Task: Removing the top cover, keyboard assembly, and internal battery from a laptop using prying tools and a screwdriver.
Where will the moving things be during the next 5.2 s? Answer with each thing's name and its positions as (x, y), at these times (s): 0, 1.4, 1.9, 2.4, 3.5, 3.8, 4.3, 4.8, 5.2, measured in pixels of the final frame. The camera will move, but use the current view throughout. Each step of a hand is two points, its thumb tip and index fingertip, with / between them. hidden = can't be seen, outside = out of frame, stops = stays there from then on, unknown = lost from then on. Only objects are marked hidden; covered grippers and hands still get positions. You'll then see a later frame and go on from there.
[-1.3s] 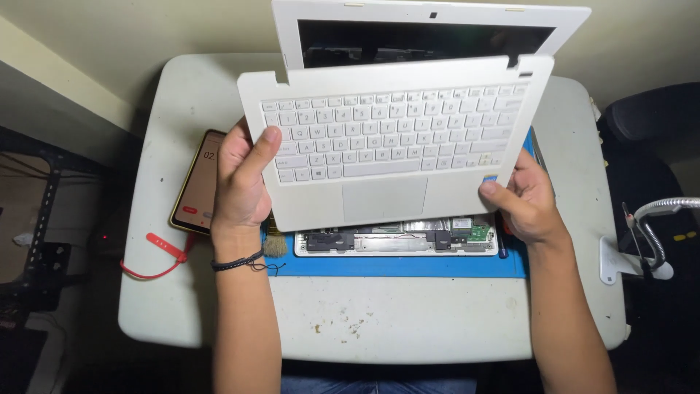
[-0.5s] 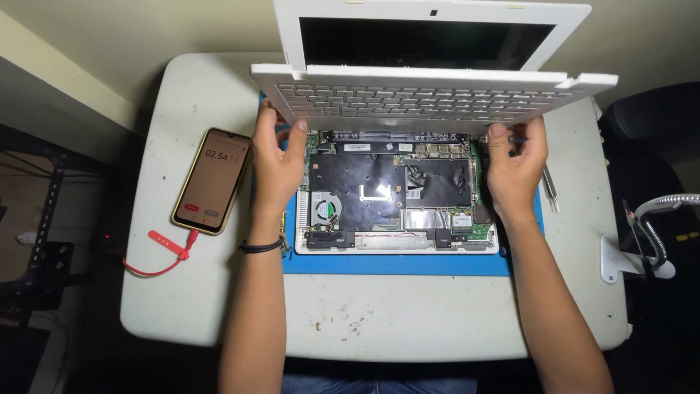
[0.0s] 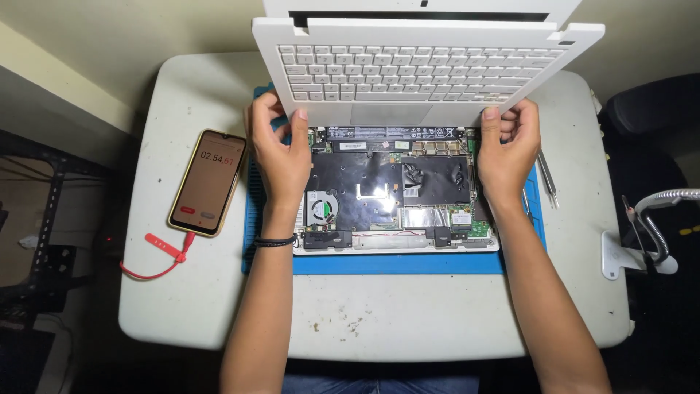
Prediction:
white keyboard top cover: (413, 79) (409, 83) (407, 150) (395, 195) (393, 200) (393, 200) (393, 200) (394, 199) (393, 191)
opened white laptop with screen: (396, 186) (396, 186) (396, 186) (396, 186) (394, 128) (394, 128) (392, 130) (393, 186) (393, 186)
left hand: (296, 111)/(283, 98) (305, 131)/(283, 117) (298, 164)/(309, 172) (304, 197)/(295, 217) (284, 105)/(286, 116) (288, 103)/(294, 123) (290, 97)/(293, 123) (298, 159)/(289, 173) (289, 151)/(283, 158)
right hand: (493, 107)/(499, 107) (506, 115)/(505, 93) (516, 169)/(527, 127) (493, 177)/(488, 188) (500, 103)/(498, 122) (505, 101)/(493, 118) (499, 91)/(491, 117) (483, 148)/(495, 164) (491, 150)/(500, 164)

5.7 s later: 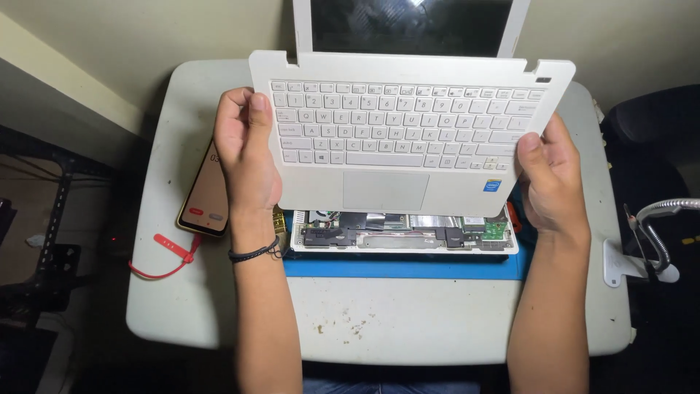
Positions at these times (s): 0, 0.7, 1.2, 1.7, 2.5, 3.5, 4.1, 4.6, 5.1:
white keyboard top cover: (398, 136) (402, 163) (429, 108) (422, 56) (417, 47) (411, 40) stops
left hand: (256, 98)/(262, 105) (273, 121)/(272, 133) (301, 131)/(303, 93) (301, 88)/(299, 63) (299, 108)/(284, 61) (307, 125)/(285, 88) (318, 141)/(300, 104) (328, 145)/(320, 140) (336, 157)/(330, 150)
right hand: (525, 137)/(514, 103) (528, 150)/(500, 118) (576, 112)/(549, 93) (518, 107)/(568, 68) (512, 104)/(540, 64) (487, 138)/(483, 131) (483, 136)/(485, 131) (479, 142)/(480, 135) (489, 148)/(491, 144)

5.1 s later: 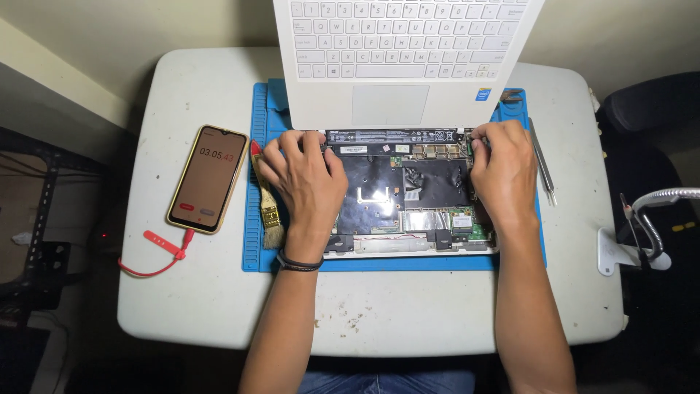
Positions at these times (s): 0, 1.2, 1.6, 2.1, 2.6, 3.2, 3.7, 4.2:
orange-handled screwdriver: hidden (512, 184) (497, 168) (513, 175) (540, 145) stops
left hand: (327, 156)/(320, 149) (357, 165)/(339, 145) (358, 168)/(339, 147) (359, 169)/(339, 147) (360, 169)/(342, 147) stops
right hand: (477, 143)/(478, 140) (511, 172)/(507, 172) (500, 176)/(501, 168) (505, 183)/(514, 160) (501, 175)/(503, 158) (497, 160)/(493, 159) (498, 170)/(489, 157) (507, 203)/(501, 156)

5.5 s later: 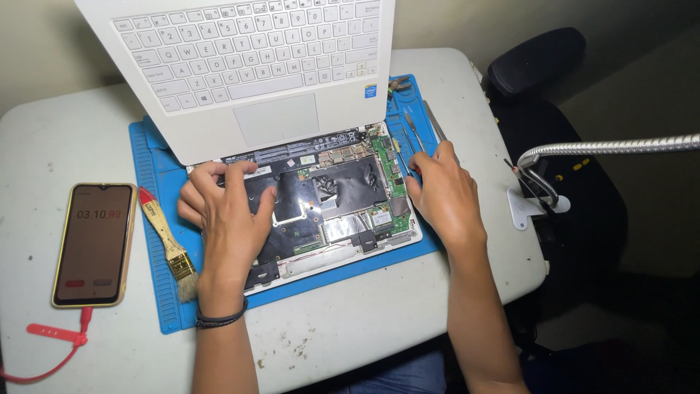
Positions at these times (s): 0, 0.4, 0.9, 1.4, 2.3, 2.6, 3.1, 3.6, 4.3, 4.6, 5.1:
blue-capped precision screwdriver: hidden (413, 150) (363, 163) (328, 153) (340, 152) (327, 158) (320, 159) (319, 161) (273, 141) (286, 141) (267, 125)
left hand: (271, 191)/(252, 168) (272, 193)/(298, 184) (263, 197)/(276, 165) (271, 187)/(290, 174) (251, 189)/(262, 163) (260, 188)/(269, 172) (261, 187)/(270, 176) (263, 188)/(271, 177) (263, 188)/(271, 171) (265, 190)/(269, 165) (265, 188)/(269, 166)
right hand: (416, 180)/(414, 171) (421, 172)/(420, 174) (368, 172)/(355, 164) (315, 162)/(318, 152) (353, 143)/(367, 136) (337, 149)/(345, 142) (330, 151)/(339, 145) (327, 154)/(338, 145) (286, 125)/(266, 115) (289, 126)/(292, 119) (279, 138)/(245, 119)

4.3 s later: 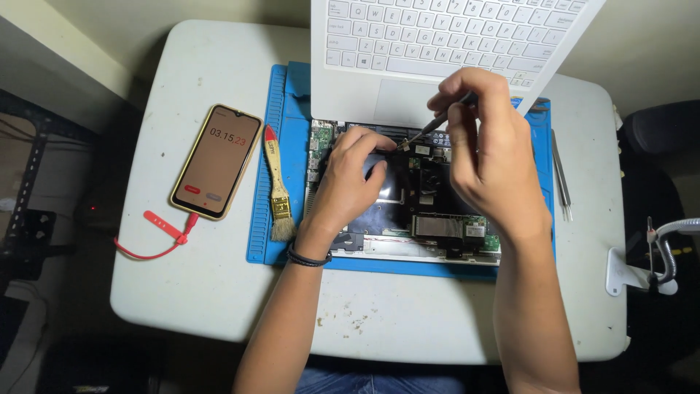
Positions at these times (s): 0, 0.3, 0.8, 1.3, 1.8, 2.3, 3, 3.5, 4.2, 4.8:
blue-capped precision screwdriver: (437, 120) (442, 123) (436, 103) (438, 110) (437, 118) (431, 127) (429, 127) (448, 111) (447, 111) (448, 122)
left hand: (380, 161)/(393, 149) (380, 164)/(394, 142) (382, 162)/(396, 143) (390, 158)/(397, 142) (432, 134)/(437, 124) (434, 134)/(418, 138) (437, 133)/(420, 141) (432, 128)/(419, 136) (435, 128)/(416, 138) (430, 153)/(403, 132)
right hand: (461, 109)/(450, 94) (452, 111)/(465, 105) (438, 120)/(430, 92) (435, 110)/(439, 81) (453, 113)/(437, 101) (469, 151)/(433, 117) (469, 156)/(430, 124) (433, 106)/(448, 93) (464, 126)/(436, 116) (430, 119)/(441, 123)

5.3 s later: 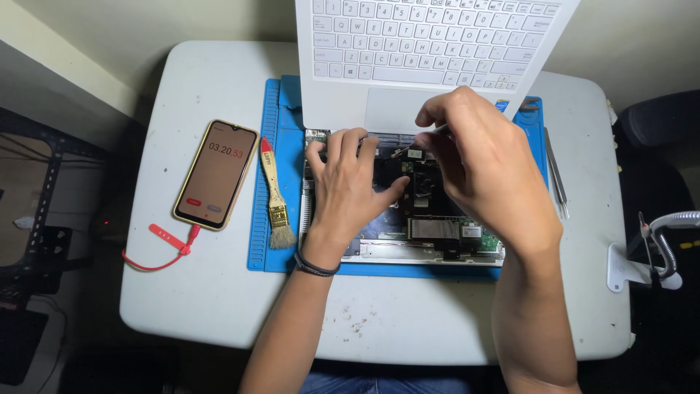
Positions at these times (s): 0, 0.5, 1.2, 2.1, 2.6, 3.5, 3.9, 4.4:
blue-capped precision screwdriver: (431, 136) (427, 146) (431, 144) (458, 139) (481, 153) (440, 191) (419, 193) (419, 193)
left hand: (408, 176)/(375, 146) (397, 174)/(359, 165) (400, 177)/(360, 170) (387, 163)/(385, 164) (404, 160)/(408, 156) (396, 187)/(399, 181) (371, 170)/(355, 147) (373, 170)/(361, 152)
right hand: (428, 131)/(429, 127) (458, 151)/(430, 142) (449, 143)/(435, 141) (480, 116)/(495, 120) (503, 136)/(509, 137) (448, 193)/(447, 189) (429, 166)/(428, 159) (429, 159)/(426, 157)

